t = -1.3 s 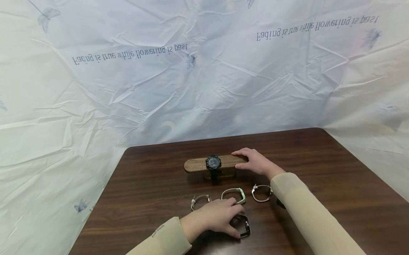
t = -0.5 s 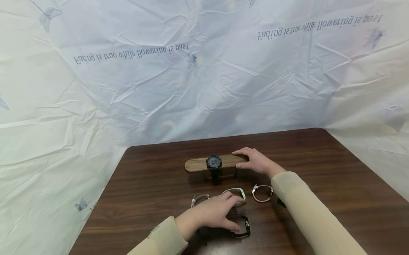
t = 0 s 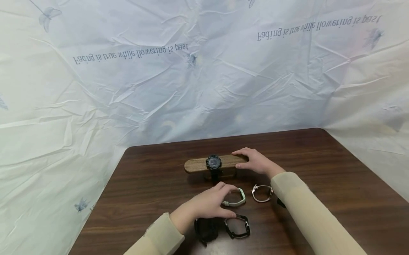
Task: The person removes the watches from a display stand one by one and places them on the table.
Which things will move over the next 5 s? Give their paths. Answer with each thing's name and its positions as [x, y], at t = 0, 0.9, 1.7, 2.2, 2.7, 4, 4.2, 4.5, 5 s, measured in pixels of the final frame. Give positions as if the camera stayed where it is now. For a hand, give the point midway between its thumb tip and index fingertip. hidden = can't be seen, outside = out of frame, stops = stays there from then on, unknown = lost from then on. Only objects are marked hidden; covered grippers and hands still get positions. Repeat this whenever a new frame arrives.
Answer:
black round-faced digital watch: [213, 164] [213, 164] [214, 164] [213, 164] [214, 163] [202, 164] [201, 164] [197, 165] [193, 165]
left hand: [239, 204] [229, 183] [219, 168] [216, 166] [216, 163] unknown

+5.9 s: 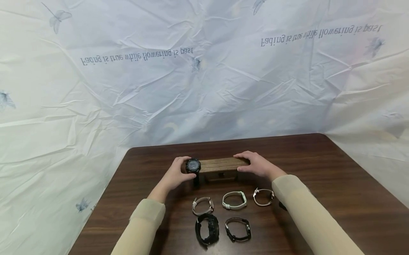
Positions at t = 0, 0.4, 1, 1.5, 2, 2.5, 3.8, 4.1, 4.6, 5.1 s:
black round-faced digital watch: [193, 167] [193, 167] [193, 167] [192, 166] [190, 167] [186, 167] [190, 171] [196, 176] [210, 182] [222, 186]
left hand: [194, 168] [194, 168] [194, 167] [194, 166] [191, 167] [187, 168] [193, 172] [199, 176] [214, 182] [226, 186]

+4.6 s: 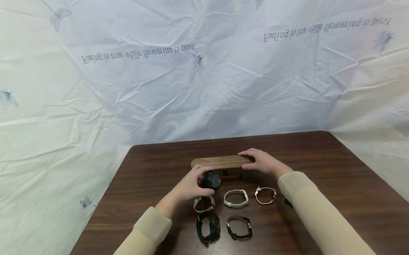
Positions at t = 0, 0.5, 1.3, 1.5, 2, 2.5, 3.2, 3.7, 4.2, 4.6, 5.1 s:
black round-faced digital watch: [212, 181] [223, 185] [245, 193] [249, 196] [258, 200] [263, 210] [263, 216] [265, 221] [267, 222] stops
left hand: [215, 181] [228, 186] [248, 194] [251, 197] [261, 202] [267, 213] [270, 219] [272, 223] stops

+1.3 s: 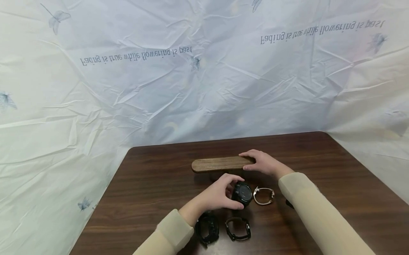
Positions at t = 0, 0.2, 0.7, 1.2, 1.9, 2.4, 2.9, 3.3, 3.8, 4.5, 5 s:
black round-faced digital watch: [242, 193] [246, 196] [255, 200] [260, 210] [260, 216] [262, 220] [264, 222] stops
left hand: [245, 194] [249, 197] [258, 201] [265, 213] [267, 218] [269, 222] [269, 222] [269, 222] [269, 223] [269, 222] [266, 213]

